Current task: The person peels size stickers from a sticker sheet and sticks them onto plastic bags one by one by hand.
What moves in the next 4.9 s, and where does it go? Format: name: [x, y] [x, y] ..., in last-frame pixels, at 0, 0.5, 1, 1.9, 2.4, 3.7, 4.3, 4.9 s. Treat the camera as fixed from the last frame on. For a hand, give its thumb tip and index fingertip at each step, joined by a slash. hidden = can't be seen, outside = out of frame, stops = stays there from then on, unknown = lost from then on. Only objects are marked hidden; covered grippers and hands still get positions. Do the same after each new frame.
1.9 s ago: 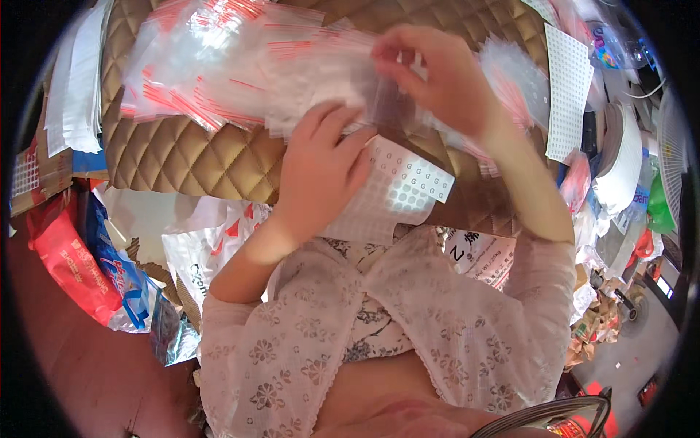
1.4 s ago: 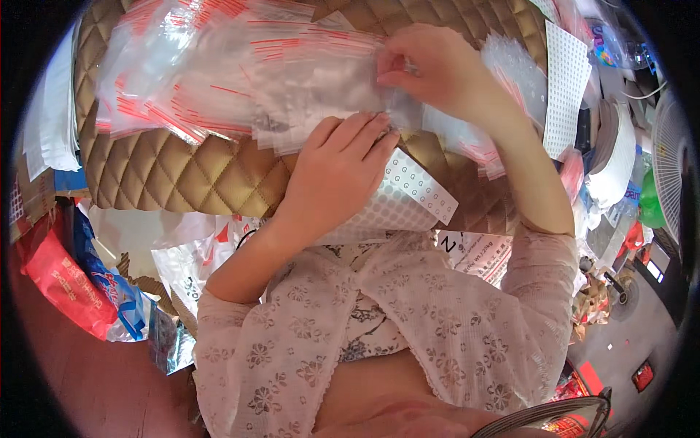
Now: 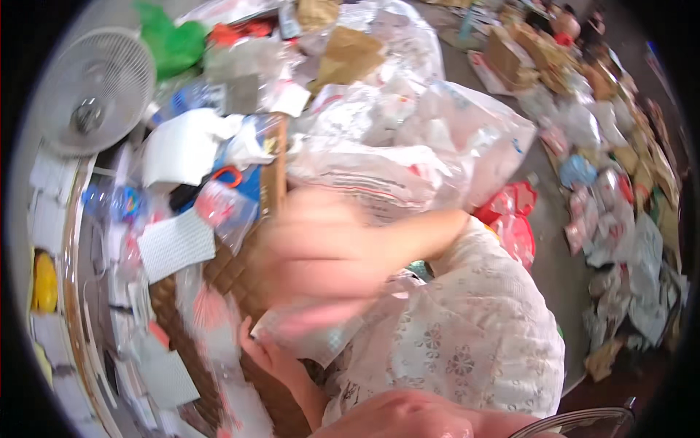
white size sticker sheet: [312, 333] [308, 320] [313, 331] [319, 331] [317, 335] [282, 361] [272, 377] [286, 383]
left hand: [262, 328]/[254, 316] [250, 332]/[246, 323] [242, 340]/[247, 335] [276, 329]/[258, 324] [269, 340]/[259, 337] [258, 374]/[254, 370] [250, 376]/[244, 370] [254, 388]/[253, 379]
right hand: [292, 339]/[279, 301] [291, 301]/[278, 274] [288, 309]/[286, 295] [290, 325]/[292, 307] [289, 337]/[287, 315] [257, 342]/[246, 339] [239, 347]/[231, 355] [256, 351]/[247, 368]

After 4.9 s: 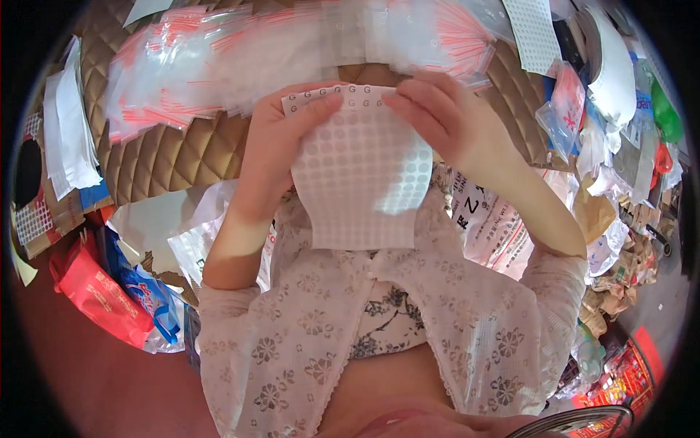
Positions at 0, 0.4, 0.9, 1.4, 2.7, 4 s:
white size sticker sheet: [361, 166] [341, 170] [349, 153] [349, 153] [352, 155] [361, 153]
left hand: [336, 98]/[343, 89] [298, 118]/[331, 120] [340, 111]/[335, 89] [339, 107]/[334, 88] [339, 108]/[337, 84] [347, 111]/[355, 108]
right hand: [420, 120]/[390, 99] [412, 138]/[383, 118] [322, 17]/[312, 1] [311, 24]/[299, 10] [340, 41]/[328, 19] [394, 106]/[391, 80]

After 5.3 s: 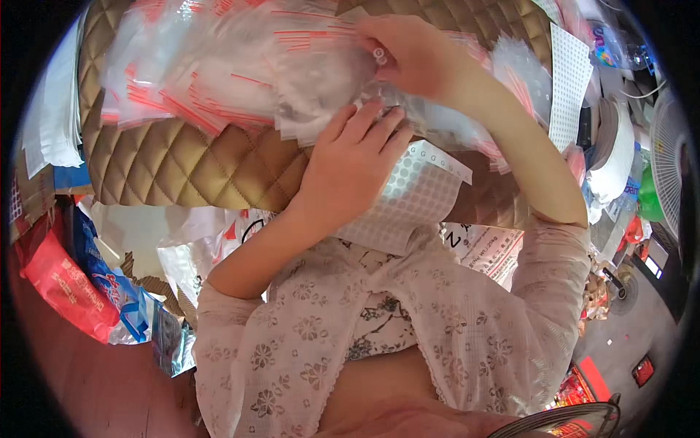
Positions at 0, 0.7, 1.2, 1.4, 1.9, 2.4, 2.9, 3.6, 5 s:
white size sticker sheet: [405, 197] [403, 198] [398, 197] [404, 205] [386, 228] [376, 213] [369, 212] [388, 201] [412, 196]
clear zip bag with red strip: [345, 82] [422, 104] [436, 118] [436, 118] hidden hidden hidden hidden hidden
clear zip bag with red strip: hidden [343, 82] [345, 85] [404, 84] hidden hidden hidden hidden hidden
left hand: [387, 151]/[400, 125] [382, 147]/[392, 124] [381, 145]/[390, 123] [384, 161]/[391, 142] [368, 177]/[368, 191] [355, 170]/[354, 167] [344, 179]/[347, 173] [376, 155]/[387, 129] [394, 153]/[408, 128]
right hand: [384, 70]/[373, 43] [420, 84]/[430, 53] [384, 78]/[392, 57] [384, 71]/[397, 50] [391, 172]/[386, 163] [369, 165]/[363, 151] [375, 147]/[368, 145] [376, 50]/[388, 28] [437, 68]/[434, 40]

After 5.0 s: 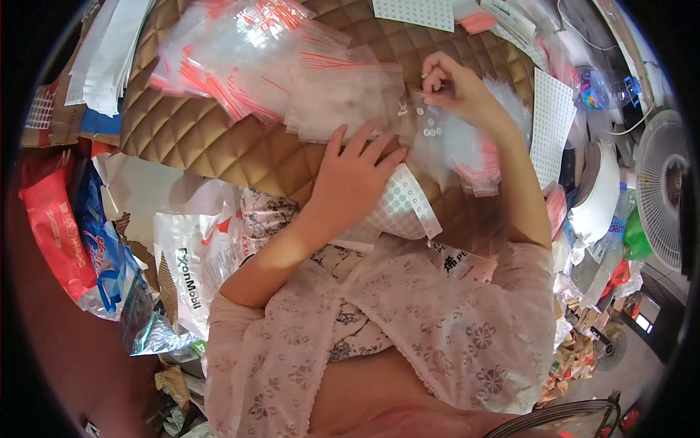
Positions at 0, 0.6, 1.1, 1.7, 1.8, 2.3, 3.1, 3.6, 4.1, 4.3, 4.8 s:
white size sticker sheet: [392, 208] [386, 208] [367, 220] [375, 220] [373, 218] [371, 221] [398, 233] [383, 233] [398, 219] [389, 225] [365, 197]
clear zip bag with red strip: [421, 123] [435, 152] hidden hidden hidden hidden hidden hidden hidden hidden hidden
clear zip bag with red strip: [359, 101] [350, 97] [370, 101] [402, 109] hidden hidden hidden hidden hidden hidden hidden
left hand: [380, 169]/[394, 148] [380, 167]/[394, 149] [378, 165]/[376, 158] [354, 175]/[365, 158] [344, 174]/[355, 159] [326, 162]/[340, 150] [387, 191]/[391, 175] [363, 158]/[351, 161] [370, 142]/[366, 142] [377, 140]/[376, 135] [374, 138]/[374, 135]
right hand: [427, 104]/[426, 79] [372, 96]/[381, 86] [387, 100]/[393, 90] [395, 88]/[401, 76] [364, 88]/[342, 53] [349, 177]/[319, 124] [410, 206]/[413, 180] [422, 205]/[430, 199] [447, 201]/[453, 194] [444, 184]/[450, 173] [411, 157]/[420, 141]

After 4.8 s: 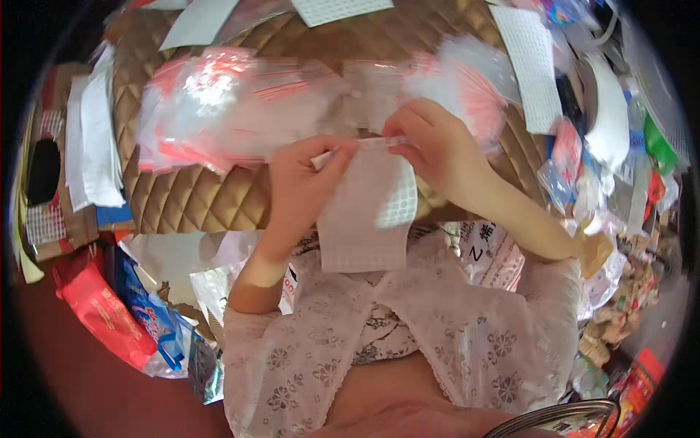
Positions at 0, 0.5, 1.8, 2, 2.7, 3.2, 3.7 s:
clear zip bag with red strip: hidden hidden [302, 113] [309, 112] [338, 118] [344, 106] hidden
left hand: [355, 147]/[355, 143] [324, 149]/[347, 159] [346, 169]/[346, 143] [345, 168]/[347, 142] [343, 176]/[343, 163] [338, 165]/[343, 185] [329, 164]/[330, 143]
right hand: [399, 150]/[399, 133] [396, 145]/[387, 137] [335, 110]/[324, 82] [328, 94]/[323, 72] [359, 140]/[350, 112] [375, 172]/[361, 156] [335, 112]/[322, 95]

